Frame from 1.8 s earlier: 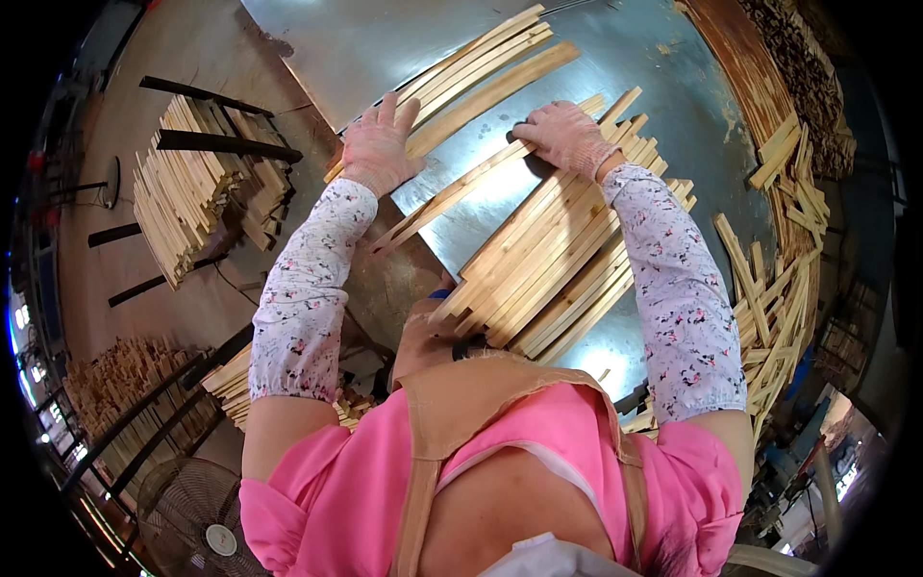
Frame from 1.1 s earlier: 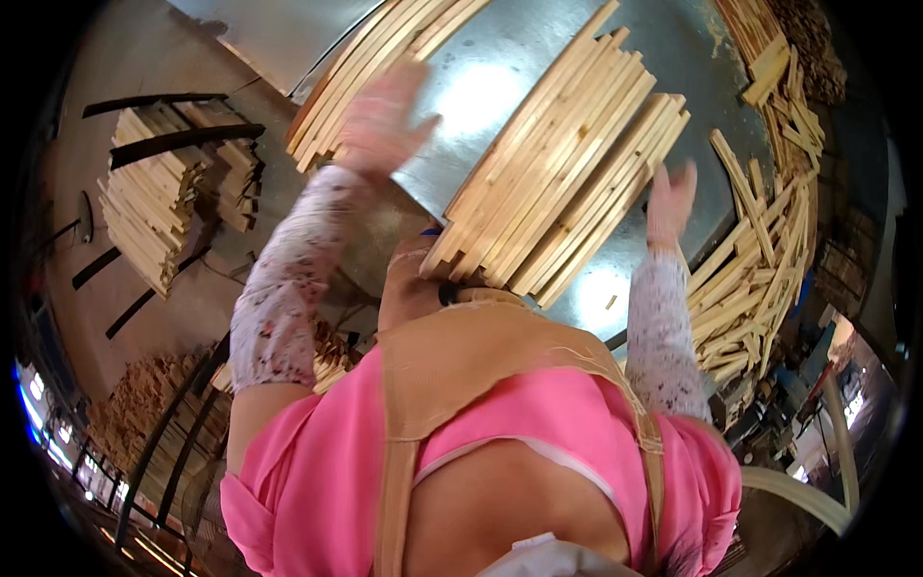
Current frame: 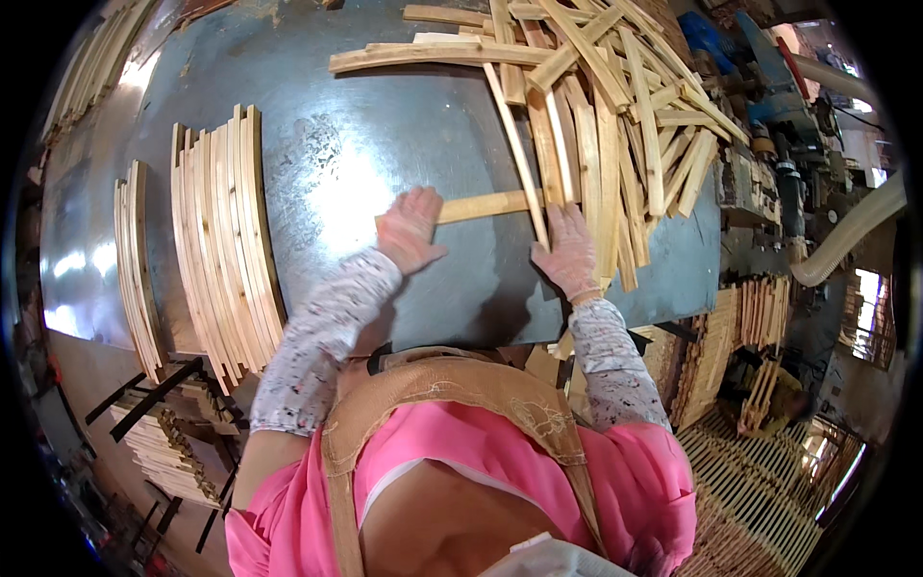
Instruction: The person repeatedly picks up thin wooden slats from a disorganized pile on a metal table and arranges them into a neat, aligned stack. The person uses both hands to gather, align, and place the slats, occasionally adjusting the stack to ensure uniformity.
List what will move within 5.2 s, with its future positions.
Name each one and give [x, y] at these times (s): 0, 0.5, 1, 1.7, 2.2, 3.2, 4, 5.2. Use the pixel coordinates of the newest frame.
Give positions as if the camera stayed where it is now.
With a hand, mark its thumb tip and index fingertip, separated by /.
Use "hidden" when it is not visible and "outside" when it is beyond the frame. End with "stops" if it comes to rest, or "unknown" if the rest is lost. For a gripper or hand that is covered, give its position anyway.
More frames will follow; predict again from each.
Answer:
thin wooden slat: [469, 208] [400, 320] [297, 257] [271, 213] hidden hidden hidden hidden
thin wooden slat: [440, 53] [440, 53] [361, 52] [468, 15] [362, 149] [147, 271] [150, 326] [150, 326]
thin wooden slat: [516, 151] [451, 170] [451, 170] [451, 170] [451, 170] [451, 170] [451, 170] [248, 316]
thin wooden slat: hidden [477, 217] [477, 217] [477, 217] [477, 217] [477, 217] [477, 217] [293, 283]
left hand: [440, 242]/[431, 206] [381, 377]/[362, 362] [313, 373]/[297, 372] [334, 255]/[317, 232] [348, 267]/[336, 266] [168, 339]/[151, 337] [321, 328]/[294, 302] [275, 422]/[279, 420]
right hand: [541, 239]/[552, 203] [483, 148]/[479, 117] [412, 84]/[410, 74] [466, 97]/[488, 82] [583, 63]/[597, 54] [578, 73]/[584, 72] [393, 280]/[387, 243] [314, 311]/[318, 280]

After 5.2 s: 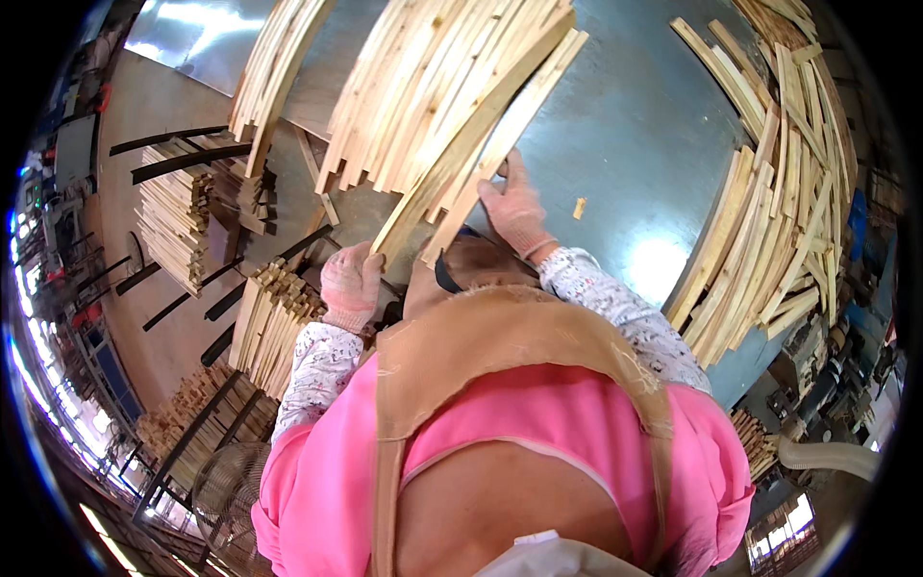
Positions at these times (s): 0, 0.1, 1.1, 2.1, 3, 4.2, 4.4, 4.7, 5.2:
thin wooden slat: [469, 137] [446, 116] [402, 28] hidden hidden hidden hidden hidden hidden
thin wooden slat: [508, 141] [503, 141] [519, 113] hidden hidden hidden hidden hidden hidden
thin wooden slat: hidden hidden [700, 218] [553, 65] [618, 386] hidden hidden hidden hidden
thin wooden slat: hidden hidden hidden hidden [708, 230] [604, 135] [615, 143] [582, 101] [559, 121]
thin wooden slat: hidden hidden hidden hidden [714, 262] [714, 262] [636, 173] [601, 116] [617, 111]
thin wooden slat: hidden hidden hidden hidden [730, 265] [658, 179] [659, 168] [654, 171] [516, 103]
left hand: [374, 255]/[370, 253] [337, 253]/[334, 246] [629, 222]/[642, 192] [526, 101]/[527, 98] [693, 273]/[681, 272] [598, 214]/[582, 197] [603, 219]/[582, 193] [522, 188]/[505, 168] [559, 209]/[552, 170]
right hand: [487, 177]/[507, 152] [493, 168]/[509, 147] [647, 293]/[675, 288] [485, 163]/[490, 157] [614, 386]/[612, 387] [637, 234]/[657, 215] [610, 221]/[648, 204] [639, 191]/[659, 172] [519, 196]/[527, 181]

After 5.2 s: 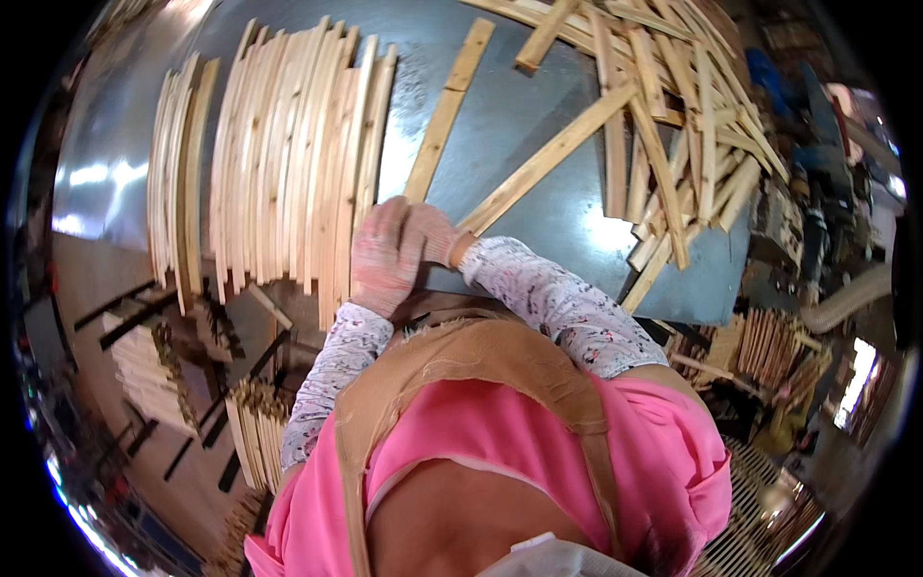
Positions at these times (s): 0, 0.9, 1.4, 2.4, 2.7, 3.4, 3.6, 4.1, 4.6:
thin wooden slat: [448, 111] [695, 54] [647, 415] hidden hidden hidden hidden hidden hidden
thin wooden slat: [548, 159] [659, 166] [566, 133] [452, 129] [428, 144] [362, 225] [320, 143] [274, 135] [210, 165]
thin wooden slat: [660, 173] [660, 173] [660, 173] [647, 135] [610, 132] [374, 186] [345, 145] [264, 146] [201, 155]
left hand: [417, 230]/[395, 201] [667, 133]/[668, 105] [496, 206]/[500, 160] [442, 239]/[419, 233] [434, 248]/[428, 247] [261, 200]/[262, 192] [148, 148]/[154, 141] [208, 205]/[164, 194] [186, 222]/[170, 212]
right hand: [393, 236]/[397, 219] [671, 223]/[690, 212] [621, 406]/[625, 411] [656, 199]/[672, 179] [609, 203]/[626, 174] [489, 236]/[469, 197] [402, 206]/[402, 163] [275, 182]/[278, 134] [182, 199]/[210, 148]

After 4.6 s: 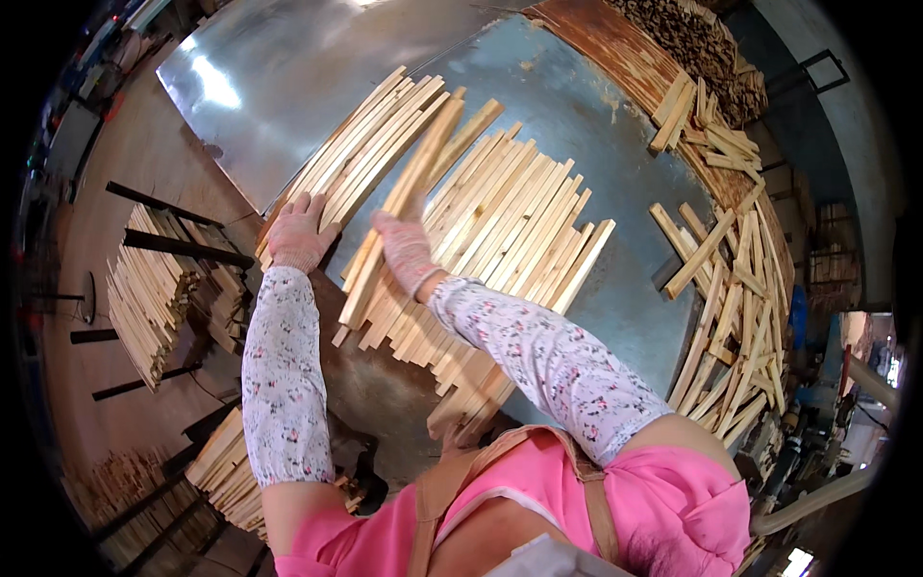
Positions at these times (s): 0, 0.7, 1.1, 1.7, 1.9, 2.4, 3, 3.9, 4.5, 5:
wide stack of aligned wooden slats: [483, 252] [483, 252] [490, 268] [515, 317] [529, 337] [529, 320] [663, 206] [518, 311] [507, 293] [515, 274]
narrow stack of aligned wooden slats: [353, 156] [373, 158] [411, 204] stops
thin wooden slat: [404, 202] [399, 161] hidden hidden hidden hidden hidden hidden hidden hidden
thin wooden slat: [421, 195] [441, 181] [487, 197] hidden hidden hidden hidden hidden hidden hidden
left hand: [331, 225]/[316, 199] [336, 253]/[311, 201] [396, 250]/[378, 229] [449, 317]/[415, 303] [466, 339]/[434, 327] [487, 271]/[465, 244] [582, 61]/outside [424, 306]/[431, 275] [420, 269]/[425, 241] [497, 361]/[501, 305]
right hand: [373, 217]/[418, 187] [380, 234]/[390, 228] [418, 264]/[421, 251] [587, 320]/[595, 296] [595, 327]/[609, 308] [592, 311]/[606, 286] [758, 234]/[767, 199] [586, 368]/[587, 352] [588, 342]/[592, 331] [561, 196]/[572, 180]

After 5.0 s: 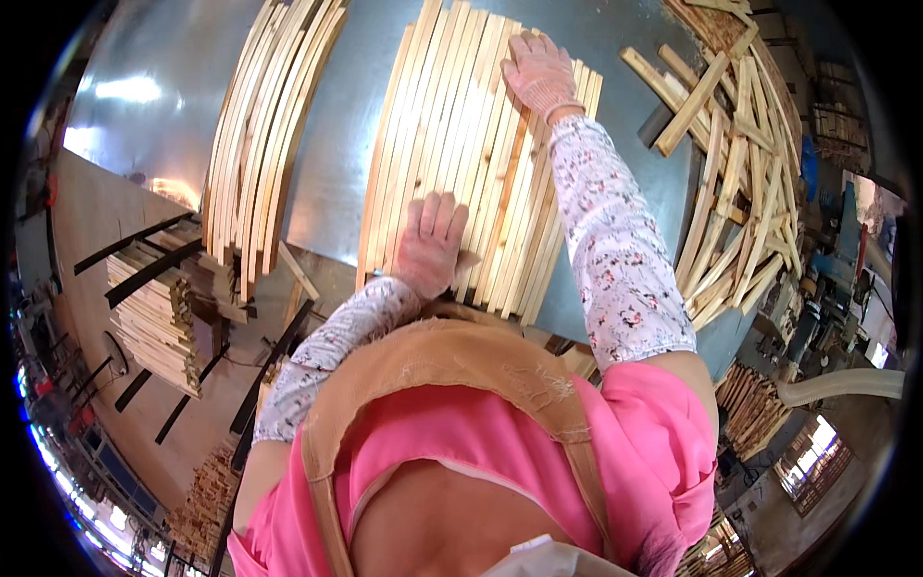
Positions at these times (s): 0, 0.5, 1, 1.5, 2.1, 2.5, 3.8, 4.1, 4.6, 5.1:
wide stack of aligned wooden slats: [473, 162] [475, 184] [461, 202] [471, 174] [436, 131] stops
narrow stack of aligned wooden slats: [260, 130] [260, 130] [260, 146] [260, 125] [270, 129] [277, 137] [159, 364] [165, 374] [144, 371] [149, 358]
left hand: [474, 262]/[462, 204] [476, 245]/[457, 200] [294, 197]/[281, 166] [310, 199]/[284, 159] [239, 178]/[208, 168] [244, 126]/[234, 113] [188, 374]/[187, 381] [187, 382]/[186, 389] [156, 384]/[155, 386] [161, 373]/[173, 373]
right hand: [508, 61]/[518, 39] outside [535, 49]/[537, 41] [496, 75]/[508, 52] [488, 61]/[508, 41] [353, 78]/[372, 67] [166, 345]/[155, 310] [167, 352]/[156, 321] [150, 357]/[142, 330] [156, 355]/[145, 331]

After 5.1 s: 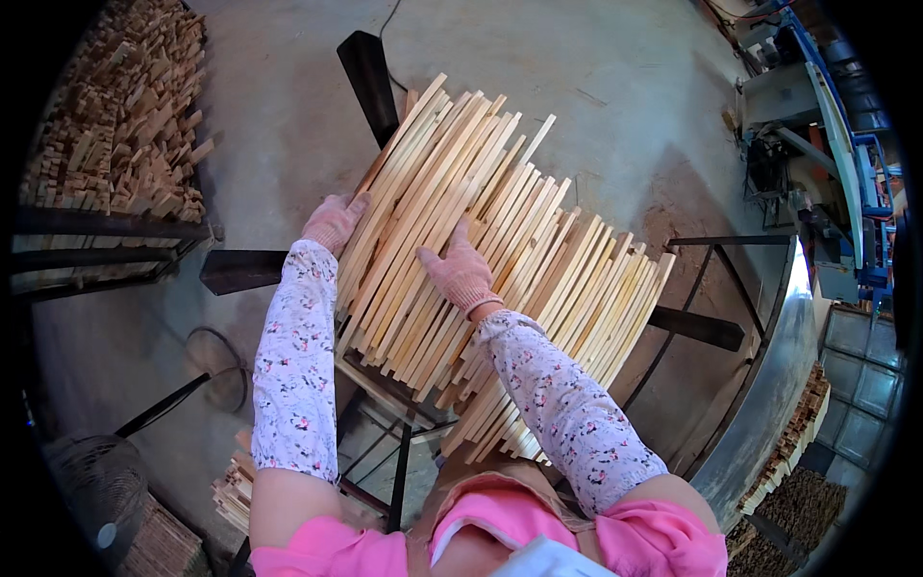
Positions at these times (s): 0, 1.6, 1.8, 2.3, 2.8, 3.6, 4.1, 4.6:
narrow stack of aligned wooden slats: [421, 231] [458, 248] [458, 248] hidden hidden hidden hidden hidden
left hand: [364, 195]/[351, 201] [504, 345]/[486, 304] [500, 358]/[484, 319] [490, 479]/[500, 470] outside outside outside outside
right hand: [421, 252]/[472, 220] [536, 490]/[547, 457] [564, 535]/[579, 509] outside outside outside outside outside

